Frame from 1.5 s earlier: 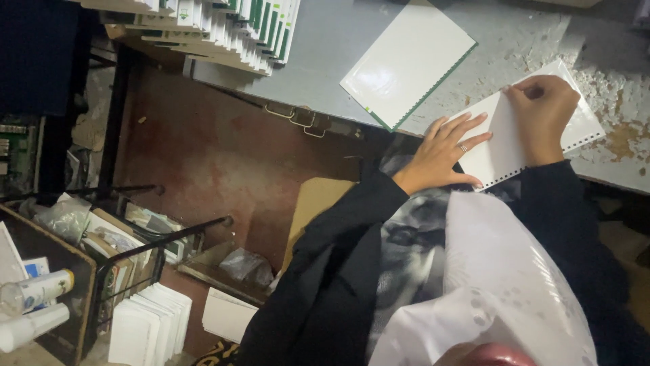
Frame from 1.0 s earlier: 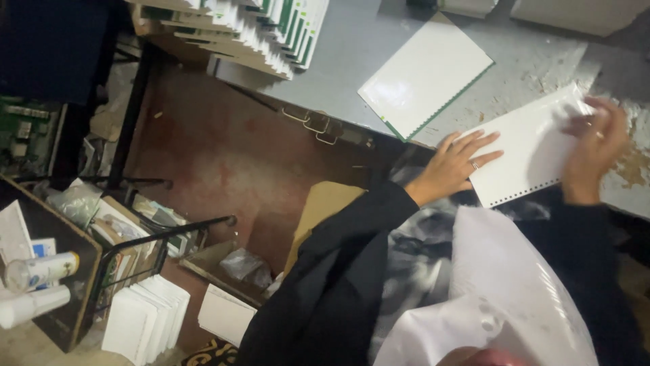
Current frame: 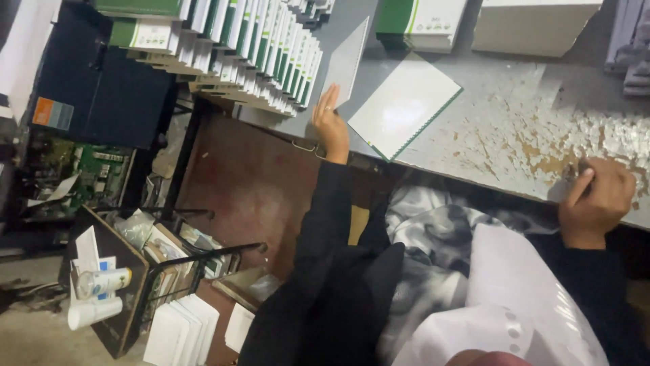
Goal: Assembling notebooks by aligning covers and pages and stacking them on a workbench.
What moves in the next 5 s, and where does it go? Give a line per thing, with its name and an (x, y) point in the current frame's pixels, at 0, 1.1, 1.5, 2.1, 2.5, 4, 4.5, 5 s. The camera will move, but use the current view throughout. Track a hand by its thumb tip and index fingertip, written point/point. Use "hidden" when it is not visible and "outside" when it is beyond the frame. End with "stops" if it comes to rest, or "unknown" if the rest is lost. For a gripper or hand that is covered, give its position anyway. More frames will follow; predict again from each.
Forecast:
white punched back cover: (347, 63) (344, 42) stops
white punched back cover: hidden hidden hidden (493, 22) (479, 184) (505, 160) stops
green and white notebook front cover: (405, 106) (407, 110) (422, 118) (417, 115) (409, 116) stops
left hand: (330, 111)/(340, 88) (415, 146)/(403, 110) (427, 172)/(419, 121) (420, 154)/(414, 118) (441, 167)/(448, 143) (456, 146)/(454, 127) (459, 151)/(455, 128) (436, 156)/(479, 149)
right hand: (594, 171)/(585, 160) (592, 172)/(583, 163) (621, 67)/(624, 47) (558, 19)/(559, 32) (568, 158)/(572, 163) unknown

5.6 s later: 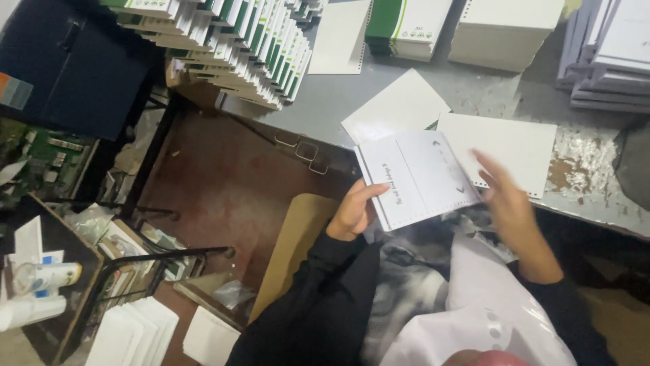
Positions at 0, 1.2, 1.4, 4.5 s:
stack of printed inner pages: (416, 178) (499, 156) (497, 157) (492, 149)
left hand: (390, 182)/(395, 170) (443, 148)/(443, 131) (441, 145)/(443, 128) (449, 143)/(449, 137)
right hand: (478, 203)/(476, 159) (530, 171)/(536, 171) (533, 172)/(539, 169) outside

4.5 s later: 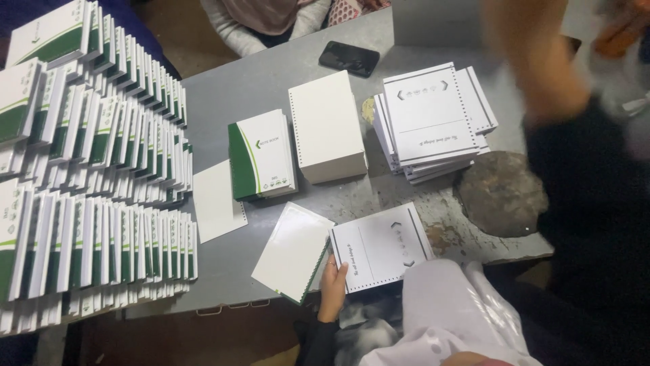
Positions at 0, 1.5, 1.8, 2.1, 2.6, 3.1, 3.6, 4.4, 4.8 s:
left hand: (346, 261)/(346, 251) (345, 261)/(344, 245) (345, 264)/(342, 246) (341, 266)/(335, 249) (332, 276)/(328, 257) (336, 278)/(331, 259) (338, 280)/(331, 260) (337, 281)/(329, 263) (333, 283)/(329, 268)
right hand: outside/(484, 4) (513, 193)/(506, 193) (507, 140)/(491, 150) (427, 243)/(434, 216) (421, 238)/(422, 234) (422, 247)/(421, 246) (419, 254)/(417, 240) (418, 255)/(415, 237) (425, 245)/(421, 239)

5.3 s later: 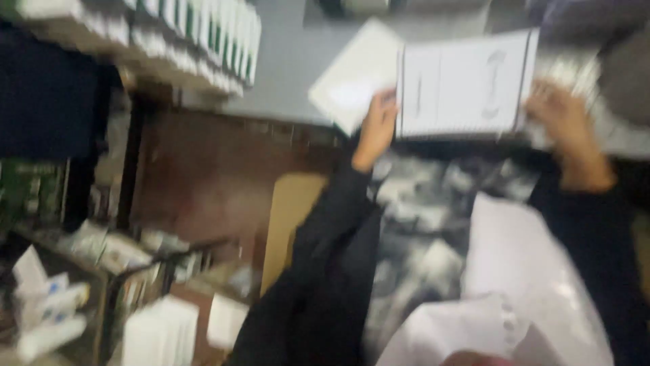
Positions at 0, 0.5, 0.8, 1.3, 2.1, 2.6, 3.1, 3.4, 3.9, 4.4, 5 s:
stack of printed inner pages: (465, 85) (456, 87) (457, 82) (459, 89) (472, 83) stops
left hand: (395, 107)/(392, 91) (405, 109)/(400, 98) (400, 106)/(399, 96) (406, 105)/(406, 92) (421, 120)/(417, 99) (419, 133)/(417, 106) (419, 131)/(416, 106) stops
right hand: (527, 102)/(532, 83) (515, 100)/(511, 90) (523, 90)/(526, 107) (529, 102)/(531, 114) (548, 105)/(547, 94) (547, 109)/(545, 100) (543, 109)/(543, 100) (544, 109)/(542, 100) (542, 113)/(540, 98) (519, 143)/(540, 104) (519, 141)/(539, 103)

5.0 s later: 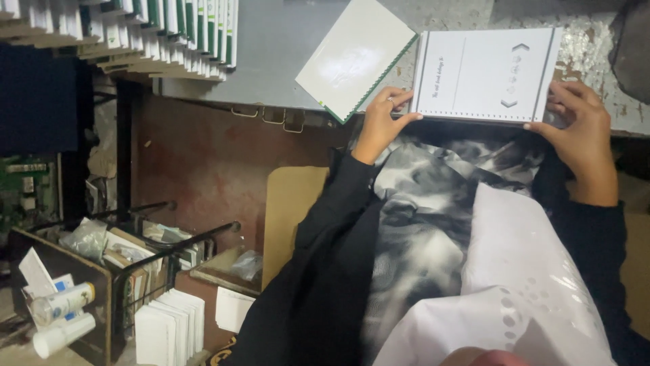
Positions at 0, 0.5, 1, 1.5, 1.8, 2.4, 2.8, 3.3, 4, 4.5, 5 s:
green and white notebook front cover: (355, 60) (355, 60) (350, 55) (306, 48) (395, 73) (495, 64) (491, 74) (489, 74) (481, 99) (480, 101) (476, 120)
left hand: (419, 115)/(415, 90) (421, 118)/(413, 89) (374, 123)/(343, 73) (307, 110)/(298, 100) (410, 120)/(387, 91) (417, 89)/(412, 71) (419, 94)/(415, 76) (419, 95)/(414, 77) (406, 129)/(391, 106) (421, 125)/(424, 117) (414, 132)/(415, 119)
right hand: (528, 125)/(552, 83) (528, 127)/(552, 85) (541, 108)/(559, 73) (523, 108)/(518, 93) (439, 126)/(447, 102) (547, 90)/(570, 65) (538, 96)/(557, 78) (534, 95)/(572, 68) (530, 138)/(593, 114) (535, 132)/(552, 131) (522, 156)/(541, 125)

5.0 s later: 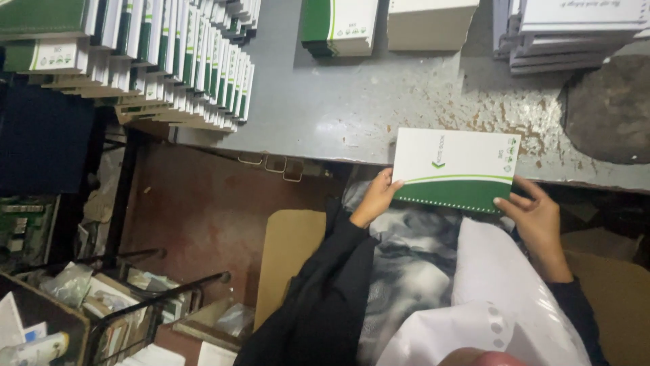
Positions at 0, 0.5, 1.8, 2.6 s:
green and white notebook front cover: (455, 170) (460, 139) (431, 141) (345, 166)
left hand: (402, 179)/(403, 169) (392, 144)/(397, 133) (370, 160)/(366, 158) (293, 197)/(292, 170)
right hand: (497, 201)/(510, 176) (500, 152)/(506, 144) (477, 176)/(489, 148) (396, 185)/(384, 157)

